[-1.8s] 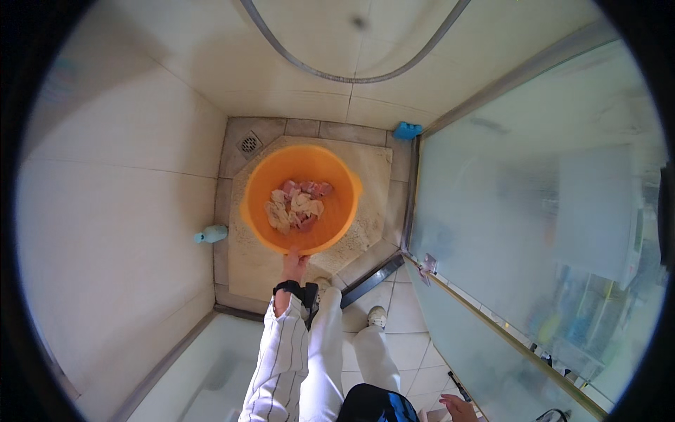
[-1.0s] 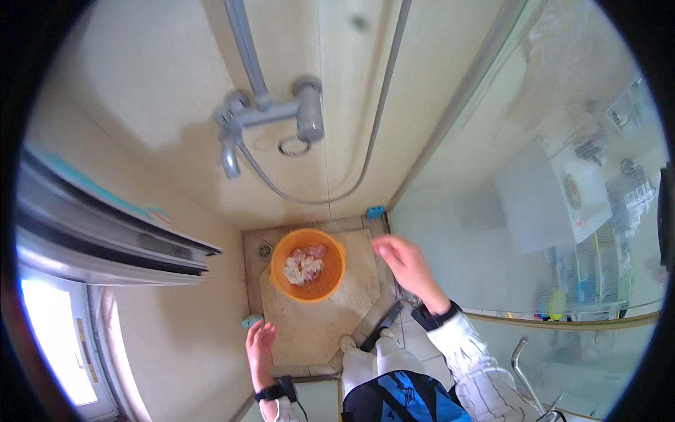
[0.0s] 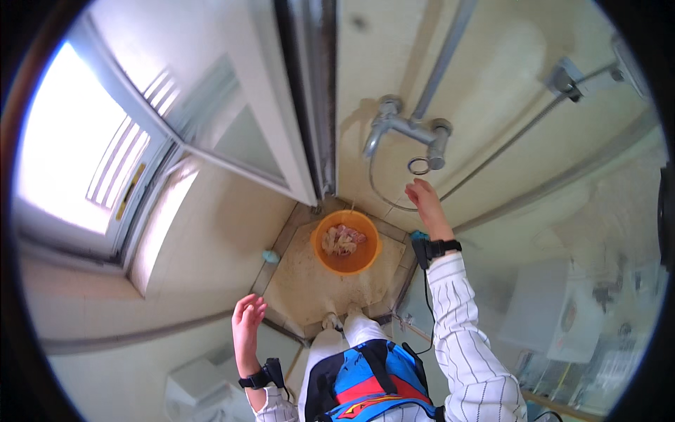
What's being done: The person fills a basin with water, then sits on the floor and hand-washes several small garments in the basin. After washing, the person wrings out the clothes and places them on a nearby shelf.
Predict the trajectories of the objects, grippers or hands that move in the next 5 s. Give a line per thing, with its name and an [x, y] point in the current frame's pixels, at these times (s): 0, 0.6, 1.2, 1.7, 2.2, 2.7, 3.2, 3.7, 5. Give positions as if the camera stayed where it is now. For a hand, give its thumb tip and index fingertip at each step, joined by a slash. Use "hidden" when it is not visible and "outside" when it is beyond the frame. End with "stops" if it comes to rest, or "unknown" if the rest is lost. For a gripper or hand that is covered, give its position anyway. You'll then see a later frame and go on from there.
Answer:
yellow soap bar: hidden hidden hidden hidden hidden [462, 383] [462, 383] [462, 383] [474, 373]
left hand: [251, 306]/[254, 296] [300, 364]/[301, 354] outside/[313, 418] outside outside outside outside [486, 392]/[487, 390] [464, 375]/[465, 373]
right hand: [412, 186]/[410, 181] [386, 288]/[391, 281] [371, 382]/[372, 374] [349, 401]/[349, 394] outside outside outside [482, 408]/[481, 408] [472, 377]/[474, 375]

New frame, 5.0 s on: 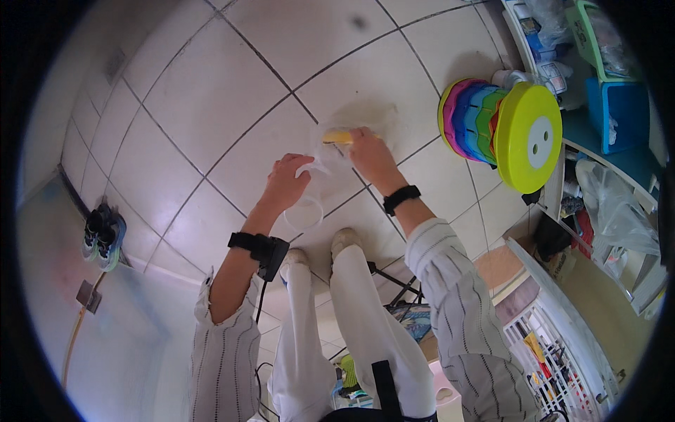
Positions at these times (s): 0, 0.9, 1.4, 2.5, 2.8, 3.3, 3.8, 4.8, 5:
yellow soap bar: [339, 137] [336, 230] [331, 288] [305, 204] hidden hidden hidden hidden hidden
small clear plastic bag: [325, 167] [340, 242] [320, 278] [297, 214] [279, 194] [337, 236] [524, 320] [625, 229] hidden
folding stool with floral fabric seat: [409, 314] [409, 314] [398, 319] [427, 313] stops
left hand: [304, 176]/[312, 160] [371, 306]/[379, 293] [340, 343]/[349, 337] [293, 265]/[300, 245] [277, 232]/[278, 202] [299, 246]/[308, 225] [474, 333]/[476, 315] [639, 210]/[624, 199] [632, 224]/[614, 202]
right hand: [356, 144]/[355, 133] [392, 329]/[394, 315] [355, 255]/[348, 244] [319, 236]/[328, 193] [299, 226]/[299, 187] [340, 267]/[357, 215] [497, 360]/[531, 316] [636, 230]/[626, 240] [640, 203]/[641, 205]

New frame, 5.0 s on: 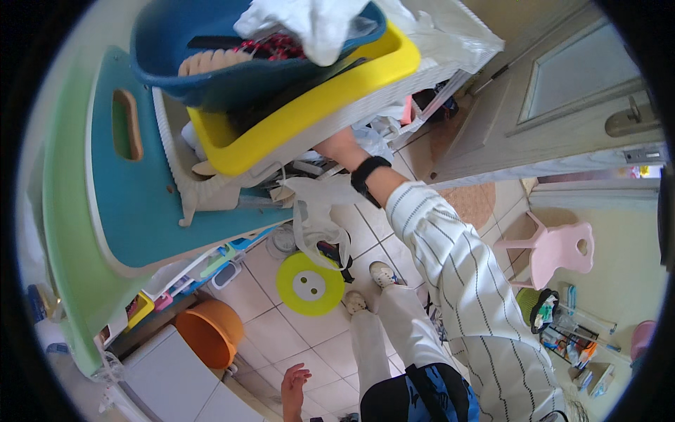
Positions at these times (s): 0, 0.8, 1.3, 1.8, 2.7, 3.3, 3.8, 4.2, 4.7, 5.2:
left hand: [302, 373]/[302, 366] [314, 373]/[314, 364] [297, 381]/[296, 372] outside outside outside unknown
right hand: [295, 136]/[299, 105] [389, 193]/[387, 191] [412, 275]/[410, 267] [398, 330]/[390, 322] [269, 421]/[258, 416] outside unknown

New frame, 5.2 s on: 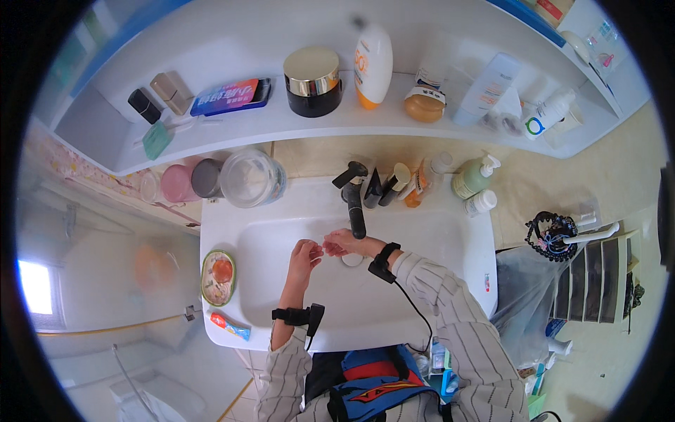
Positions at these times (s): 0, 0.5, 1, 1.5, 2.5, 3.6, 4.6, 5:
left hand: [310, 242]/[315, 244] [315, 240]/[320, 242] [369, 229]/[370, 234] [375, 226]/[367, 242] [320, 243]/[320, 244] [367, 229]/[367, 238] [357, 225]/[353, 233] [317, 251]/[316, 251]
right hand: [326, 237]/[328, 248] [329, 232]/[327, 242] [384, 248]/[385, 245] [386, 252]/[387, 249] [341, 237]/[341, 246] [365, 235]/[365, 233] [364, 247]/[363, 248] [334, 228]/[342, 239]

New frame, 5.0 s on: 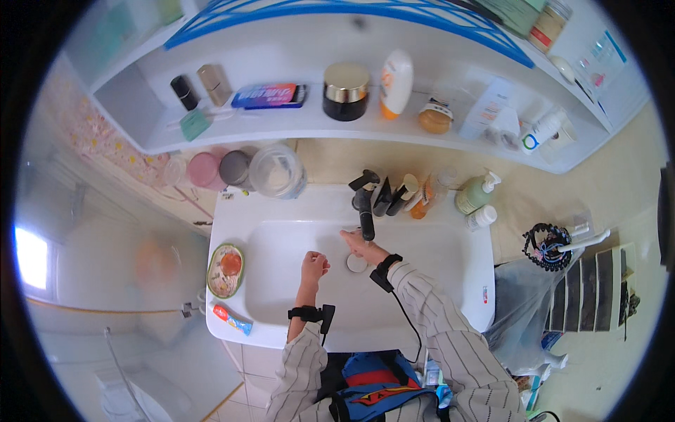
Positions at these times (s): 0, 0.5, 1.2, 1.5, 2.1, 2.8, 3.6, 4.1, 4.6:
left hand: [324, 255]/[323, 256] [330, 252]/[331, 252] [387, 236]/[382, 245] [381, 231]/[378, 240] [349, 255]/[344, 253] [326, 258]/[327, 257] [381, 232]/[377, 242] [380, 239]/[372, 242] [376, 253]/[374, 252]
right hand: [342, 234]/[349, 245] [342, 235]/[350, 247] [390, 247]/[395, 251] [399, 253]/[403, 256] [354, 255]/[356, 258] [340, 235]/[347, 245] [401, 250]/[407, 247] [403, 252]/[408, 249] [378, 210]/[379, 206]

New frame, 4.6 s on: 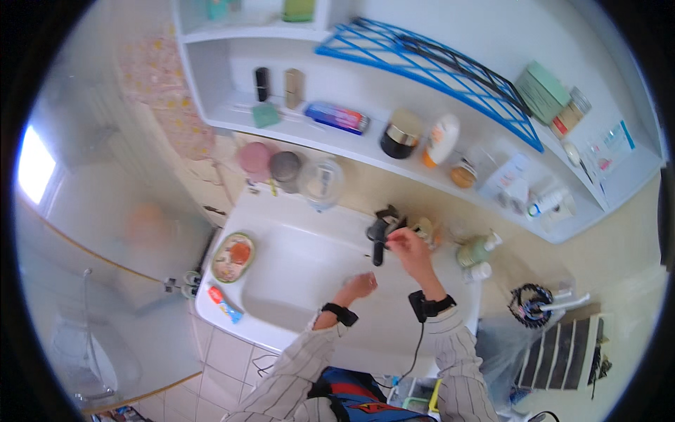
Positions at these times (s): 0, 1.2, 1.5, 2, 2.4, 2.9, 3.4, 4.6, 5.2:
left hand: [374, 283]/[372, 282] [335, 294]/[333, 289] [369, 293]/[368, 290] [355, 301]/[357, 303] [368, 308]/[369, 307] [391, 327]/[391, 324] [366, 343]/[367, 337] [198, 393]/[198, 387] outside
right hand: [392, 242]/[393, 239] [390, 311]/[394, 301] [383, 307]/[379, 300] [359, 301]/[359, 293] [355, 305]/[355, 297] [368, 314]/[367, 306] [381, 310]/[381, 302] [277, 342]/[274, 335] [187, 369]/[185, 364]

